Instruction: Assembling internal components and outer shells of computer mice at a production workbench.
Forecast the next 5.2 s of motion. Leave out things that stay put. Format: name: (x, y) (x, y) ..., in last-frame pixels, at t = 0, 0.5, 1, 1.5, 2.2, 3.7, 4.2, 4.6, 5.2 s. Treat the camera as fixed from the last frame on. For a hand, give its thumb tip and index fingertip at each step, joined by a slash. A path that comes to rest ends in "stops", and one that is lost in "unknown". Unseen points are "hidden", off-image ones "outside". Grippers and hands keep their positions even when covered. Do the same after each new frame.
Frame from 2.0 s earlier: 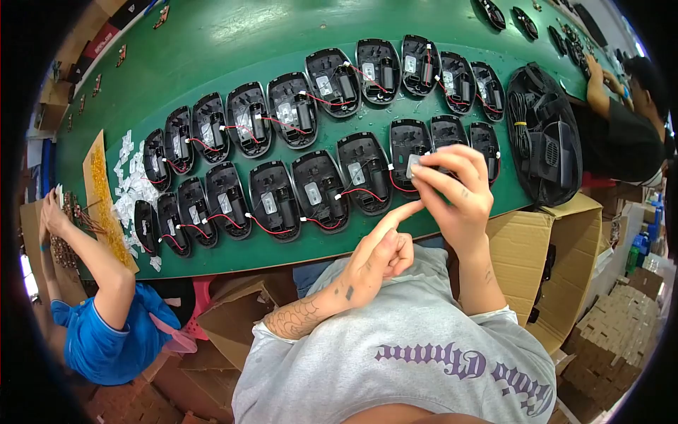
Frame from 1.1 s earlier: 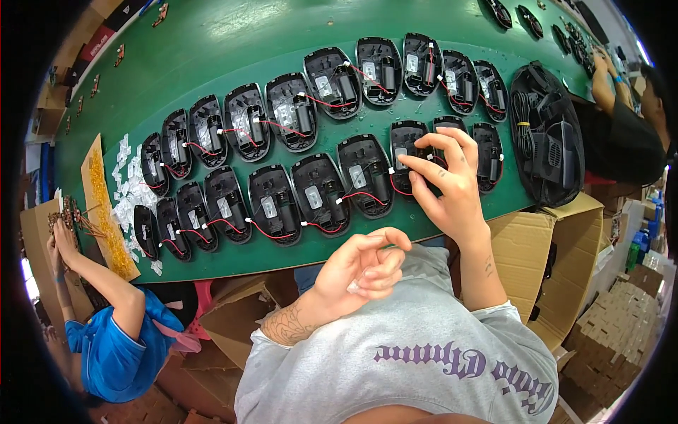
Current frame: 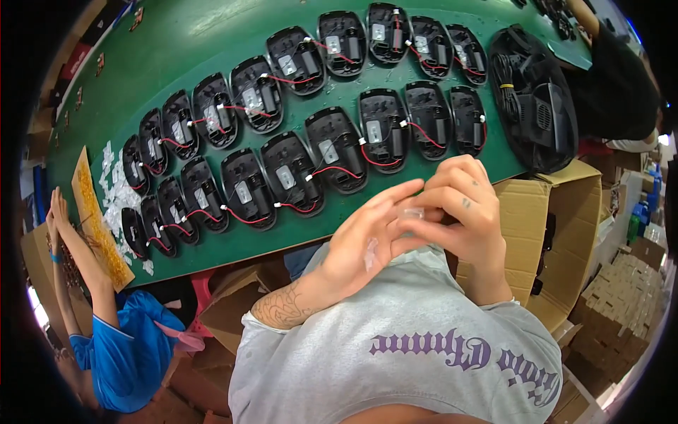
clear plastic lens: (411, 215) (421, 213) (427, 125) (423, 122) stops
clear plastic lens: (372, 250) hidden hidden hidden (382, 228) (467, 121) (464, 127) (466, 127) (461, 112)
left hand: (379, 182)/(414, 177) (408, 201)/(415, 212) (401, 207)/(422, 190) (399, 211)/(421, 194) (372, 171)/(421, 165) (425, 199)/(447, 201) (421, 198)/(444, 202) (419, 199)/(440, 208) (415, 202)/(439, 208)
right hand: (409, 227)/(418, 202) (424, 232)/(425, 213) (431, 139)/(434, 123) (429, 140)/(428, 121) (404, 246)/(399, 232) (473, 132)/(475, 114) (471, 140)/(471, 124) (473, 142)/(472, 131) (460, 145)/(466, 119)

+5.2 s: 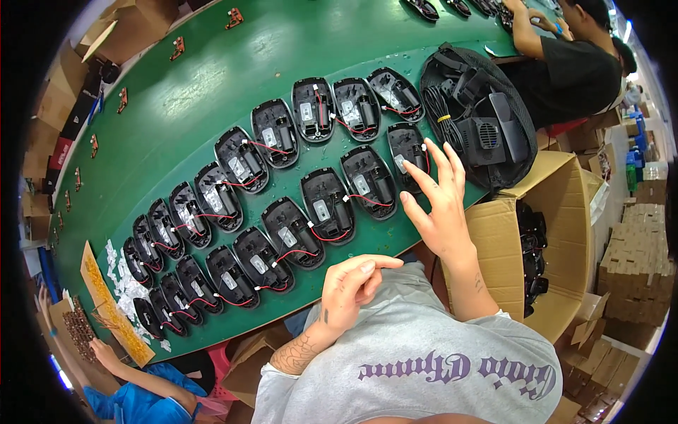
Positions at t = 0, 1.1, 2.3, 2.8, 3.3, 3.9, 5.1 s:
black mouse shell with red wire: (396, 94) (396, 94) (396, 94) (396, 94) (398, 95) (370, 25) outside
black mouse shell with red wire: (357, 108) (357, 108) (357, 108) (357, 108) (357, 108) (357, 108) (291, 28)
left hand: (370, 263)/(397, 260) (358, 264)/(385, 266) (110, 267)/(110, 267) (198, 142)/(191, 119) (381, 83)/(363, 68) (360, 20)/(347, 19) (280, 23)/(272, 15)
right hand: (409, 193)/(407, 167) (411, 172)/(417, 171) (330, 334)/(324, 323) (337, 325)/(332, 315) (326, 329)/(327, 320) (325, 337)/(321, 336) (330, 336)/(329, 330)

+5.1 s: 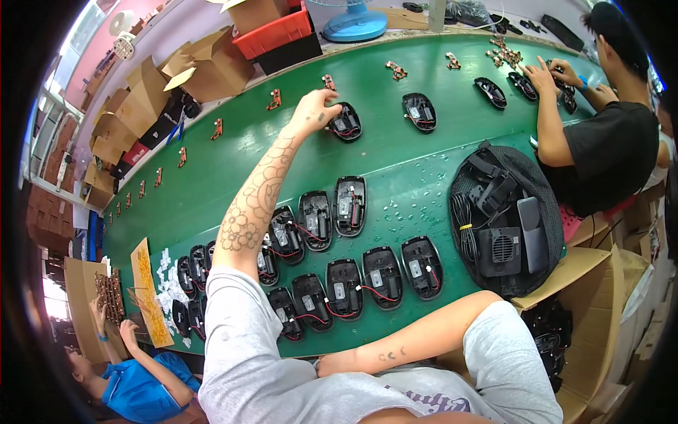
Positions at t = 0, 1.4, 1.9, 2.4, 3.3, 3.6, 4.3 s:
black mouse shell with red wire: (344, 121) (358, 123) stops
black mouse shell with red wire: (350, 206) (298, 126) stops
left hand: (341, 107)/(336, 97) (292, 115)/(287, 100) (314, 230)/(304, 227) (312, 230)/(303, 227) (304, 209)/(305, 204) (314, 217)/(312, 205) (313, 211)/(308, 205)
right hand: (328, 385)/(331, 380) (337, 380)/(337, 373) (333, 381)/(332, 374) (327, 378)/(326, 373) (320, 375)/(323, 368) (324, 377)/(325, 371) (325, 366)/(321, 359)

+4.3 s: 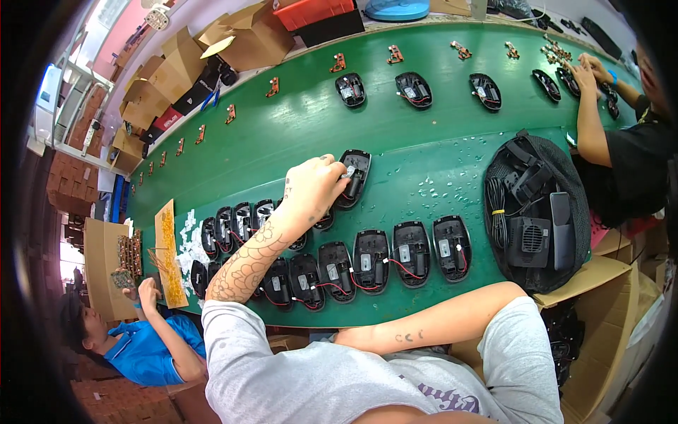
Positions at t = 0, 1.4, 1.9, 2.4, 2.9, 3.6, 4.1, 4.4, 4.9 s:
black mouse shell with red wire: (353, 178) (348, 180) (303, 117) stops
black mouse shell with red wire: (322, 219) (322, 219) (322, 219) (322, 219) (325, 198) (341, 205) (344, 207) stops
left hand: (346, 182)/(342, 175) (347, 162)/(346, 146) (296, 107)/(293, 100) (314, 195)/(310, 190) (323, 203)/(314, 199) (338, 200)/(328, 199) (340, 206)/(329, 200) (340, 209)/(328, 203) (339, 214)/(330, 209)
right hand: (337, 342)/(335, 335) (338, 355)/(332, 349) (333, 356)/(331, 352) (343, 361)/(343, 354) (343, 360)/(337, 353) (345, 360)/(339, 355) stops

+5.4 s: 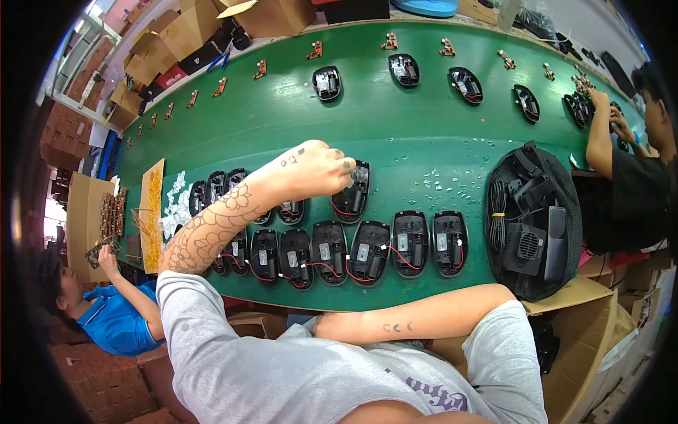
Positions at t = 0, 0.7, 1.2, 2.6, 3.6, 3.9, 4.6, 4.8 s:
black mouse shell with red wire: (351, 191) (353, 192) (354, 193) (329, 136) (294, 90) stops
black mouse shell with red wire: (290, 210) (290, 210) (290, 210) (290, 210) (284, 191) (288, 191) (239, 108) (238, 113)
left hand: (331, 181)/(332, 178) (332, 184)/(346, 183) (333, 189)/(347, 187) (326, 123)/(333, 106) (286, 187)/(295, 165) (286, 185)/(297, 165) (235, 103)/(238, 91) (234, 106)/(238, 94)
right hand: (328, 342)/(330, 335) (330, 344)/(330, 337) (329, 342)/(329, 336) (321, 344)/(313, 339) (327, 340)/(326, 335) stops

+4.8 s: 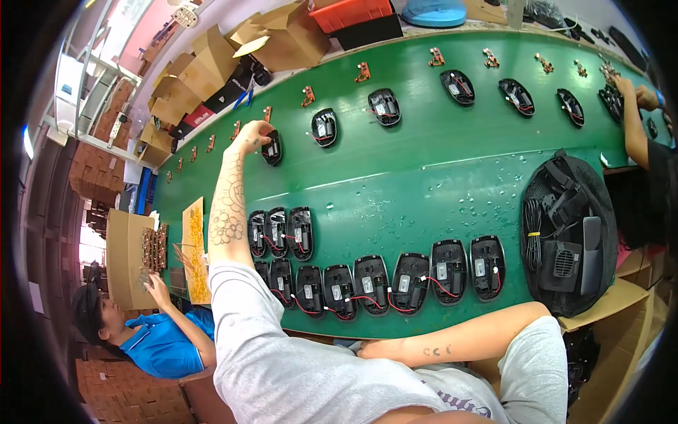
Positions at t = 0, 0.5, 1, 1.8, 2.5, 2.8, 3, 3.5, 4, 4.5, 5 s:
black mouse shell with red wire: (301, 233) (301, 230) (276, 190) (243, 156) stops
black mouse shell with red wire: (278, 231) (278, 231) (278, 231) (278, 231) (279, 223) (282, 214) (253, 190) (220, 170) stops
left hand: (267, 140)/(270, 128) (295, 219)/(302, 197) (273, 184)/(277, 166) (257, 177)/(264, 159) (275, 205)/(277, 196) (273, 198)/(275, 193) (242, 178)/(245, 173) (215, 160)/(217, 155) (209, 225)/(208, 217) (225, 272)/(221, 269) (218, 266)/(215, 266)
right hand: (369, 363)/(366, 358) (373, 365)/(374, 362) (371, 369)/(371, 366) (362, 369)/(349, 364) (359, 360)/(349, 356) (360, 359)/(352, 355) (357, 355)/(352, 353) (360, 355)/(354, 351) stops

